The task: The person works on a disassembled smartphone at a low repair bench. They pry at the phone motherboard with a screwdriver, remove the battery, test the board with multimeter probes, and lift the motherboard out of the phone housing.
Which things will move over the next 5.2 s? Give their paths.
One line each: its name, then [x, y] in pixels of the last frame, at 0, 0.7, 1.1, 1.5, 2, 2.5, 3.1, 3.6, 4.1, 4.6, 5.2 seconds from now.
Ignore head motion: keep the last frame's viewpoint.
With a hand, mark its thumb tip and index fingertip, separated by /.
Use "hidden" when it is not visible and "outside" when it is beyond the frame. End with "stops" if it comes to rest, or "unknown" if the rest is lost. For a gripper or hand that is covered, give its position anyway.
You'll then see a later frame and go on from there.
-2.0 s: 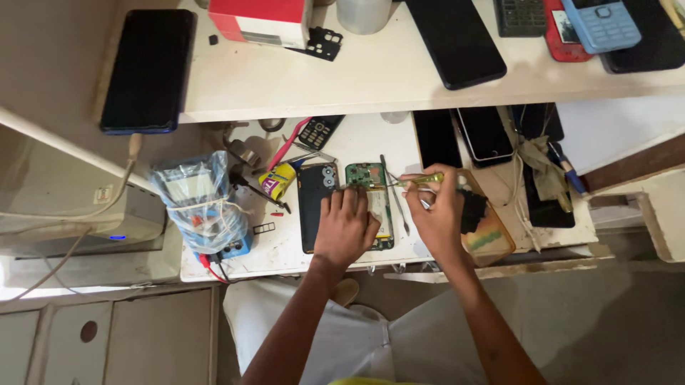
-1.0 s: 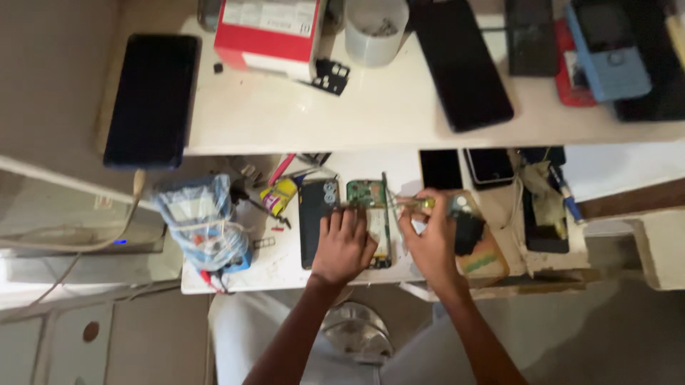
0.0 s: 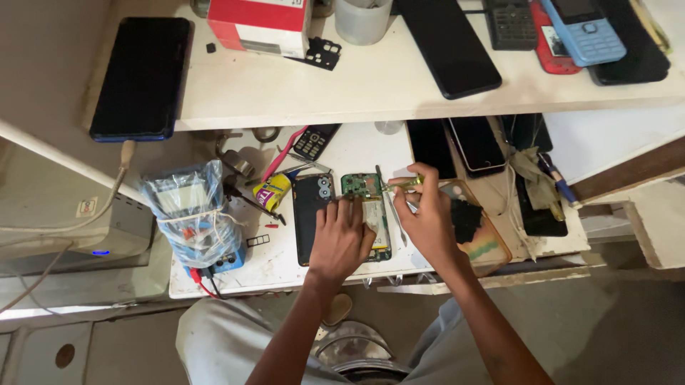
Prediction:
yellow-green screwdriver: [402, 183] [400, 180] [394, 173] [389, 170] [387, 166] [393, 176] [384, 158] stops
metal pry tool (spudger): [390, 203] [390, 203] [390, 203] [390, 203] [390, 203] [390, 203] [390, 203] [390, 203] [390, 203] [378, 201] [383, 182]
left hand: [368, 226]/[356, 198] [364, 224]/[353, 197] [362, 223]/[353, 195] [363, 224]/[351, 195] [360, 226]/[350, 197] [363, 228]/[350, 198] [358, 227]/[349, 198] [353, 225]/[344, 198] [360, 228]/[357, 200] stops
right hand: [396, 189]/[408, 167] [390, 189]/[401, 166] [386, 179]/[393, 166] [385, 178]/[391, 162] [381, 172]/[391, 164] [402, 186]/[410, 186] [392, 177]/[395, 173] [389, 202]/[391, 197] [386, 232]/[389, 224] [383, 220]/[393, 219] [398, 202]/[393, 205]

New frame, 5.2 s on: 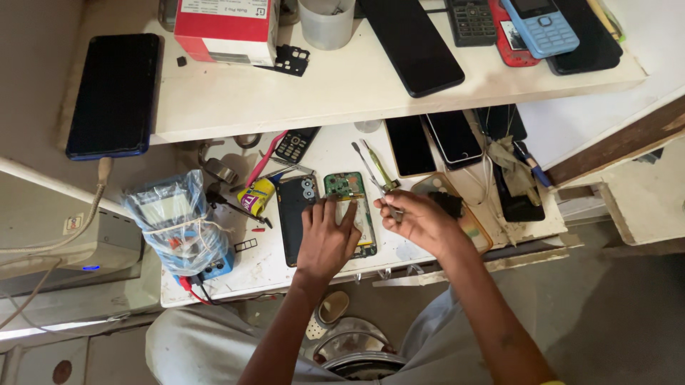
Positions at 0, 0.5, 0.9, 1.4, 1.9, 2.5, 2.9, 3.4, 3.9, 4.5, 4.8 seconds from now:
metal pry tool (spudger): [375, 180] [402, 170] [394, 166] [392, 167] [390, 160] stops
left hand: [356, 227]/[352, 201] [357, 227]/[352, 201] [357, 228]/[352, 201] [355, 227]/[352, 201] [357, 227]/[354, 200] [353, 222]/[353, 196] [343, 197]/[323, 194] stops
right hand: [390, 198]/[386, 201] [382, 192]/[380, 182] [375, 185]/[373, 181] [377, 176]/[375, 174] [371, 170]/[371, 170] [370, 165]/[370, 164] [372, 166]/[372, 165] [371, 173]/[371, 170] [375, 171]/[372, 171] stops

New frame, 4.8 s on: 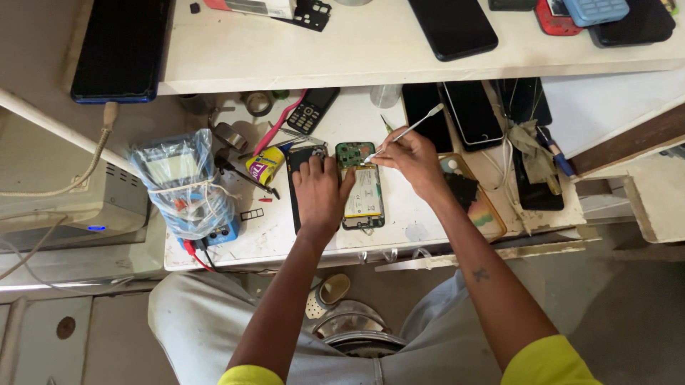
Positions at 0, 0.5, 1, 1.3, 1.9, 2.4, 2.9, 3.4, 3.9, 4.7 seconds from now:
metal pry tool (spudger): [404, 133] [402, 131] [390, 124] [384, 125] [384, 124] [384, 125] [409, 126] [417, 142] [417, 139] [402, 128]
left hand: [352, 169]/[332, 168] [353, 169]/[334, 169] [354, 170]/[334, 163] [354, 170]/[334, 163] [355, 168]/[335, 163] [355, 169]/[346, 165] stops
right hand: [387, 144]/[384, 145] [388, 142]/[385, 143] [379, 134]/[376, 138] [375, 134]/[374, 140] [372, 136]/[372, 140] [374, 135]/[375, 139] [392, 140]/[390, 140] [397, 151]/[395, 148] [397, 150]/[393, 149] [383, 138]/[382, 142]

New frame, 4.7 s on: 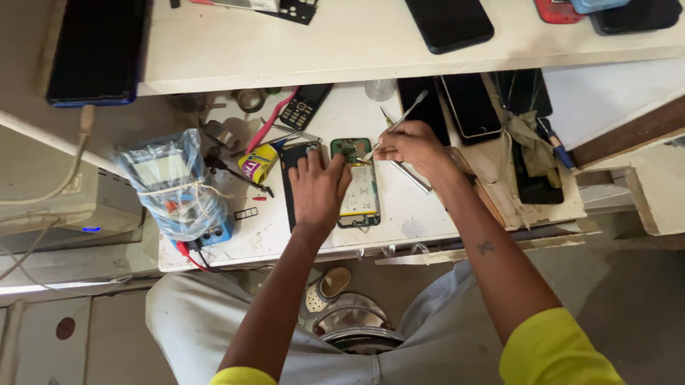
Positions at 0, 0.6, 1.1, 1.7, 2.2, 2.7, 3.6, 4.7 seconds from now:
metal pry tool (spudger): [397, 124] [398, 126] [410, 122] [396, 166] [372, 167] [379, 161] [387, 153] [388, 148]
left hand: [350, 168]/[340, 164] [349, 168]/[339, 163] [348, 167]/[338, 167] [347, 168]/[337, 161] [348, 167]/[337, 165] [343, 169]/[345, 150] stops
right hand: [378, 135]/[377, 139] [380, 136]/[378, 140] [393, 126]/[389, 131] [389, 180]/[394, 182] [372, 184]/[382, 185] [377, 182]/[382, 180] [379, 178]/[382, 179] [378, 171]/[380, 173]

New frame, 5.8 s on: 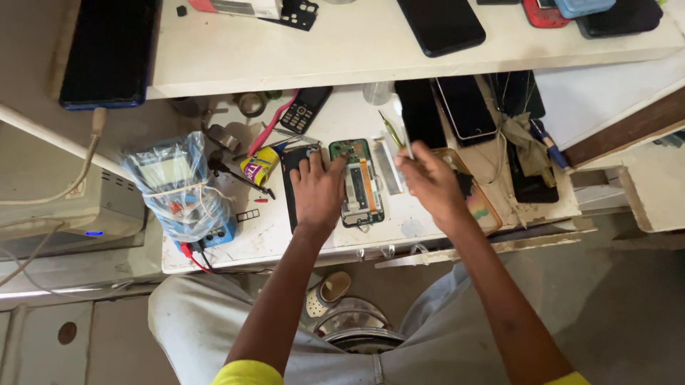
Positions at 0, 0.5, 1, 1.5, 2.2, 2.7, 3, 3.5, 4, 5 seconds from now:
metal pry tool (spudger): [406, 137] [476, 126] [459, 111] [458, 111] [402, 202] [399, 198] [397, 199] [399, 206] stops
white phone battery with yellow edges: [389, 166] [438, 149] [426, 129] stops
right hand: [396, 161]/[398, 166] [461, 149]/[462, 152] [446, 125]/[448, 130] [451, 129]/[451, 130] [401, 210]/[411, 209] [397, 203]/[408, 204] [394, 199]/[404, 197] [376, 184]/[380, 182] [368, 189]/[373, 189] [369, 174]/[375, 176]

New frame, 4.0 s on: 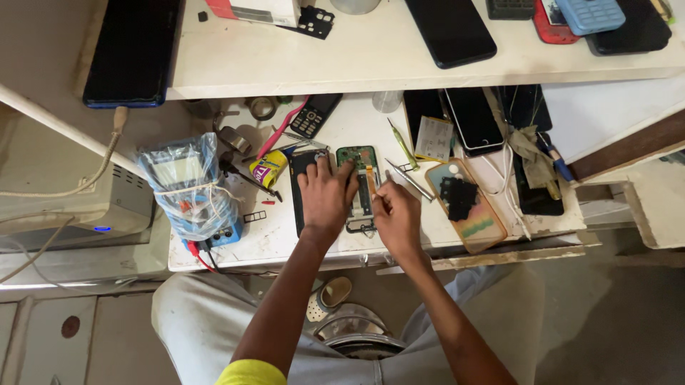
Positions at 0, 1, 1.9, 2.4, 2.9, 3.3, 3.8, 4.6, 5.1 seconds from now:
left hand: [354, 177]/[349, 162] [354, 177]/[342, 158] [354, 176]/[334, 152] [355, 176]/[338, 151] [354, 176]/[336, 151] [353, 177]/[335, 152] [352, 176]/[336, 152] [344, 179]/[343, 154] [346, 179]/[343, 155]
right hand: [374, 195]/[379, 196] [376, 181]/[382, 183] [376, 176]/[375, 169] [383, 171]/[385, 164] [416, 196]/[426, 192] [413, 196]/[421, 191] [421, 184]/[428, 183] [404, 154]/[395, 138] [382, 195]/[366, 165]

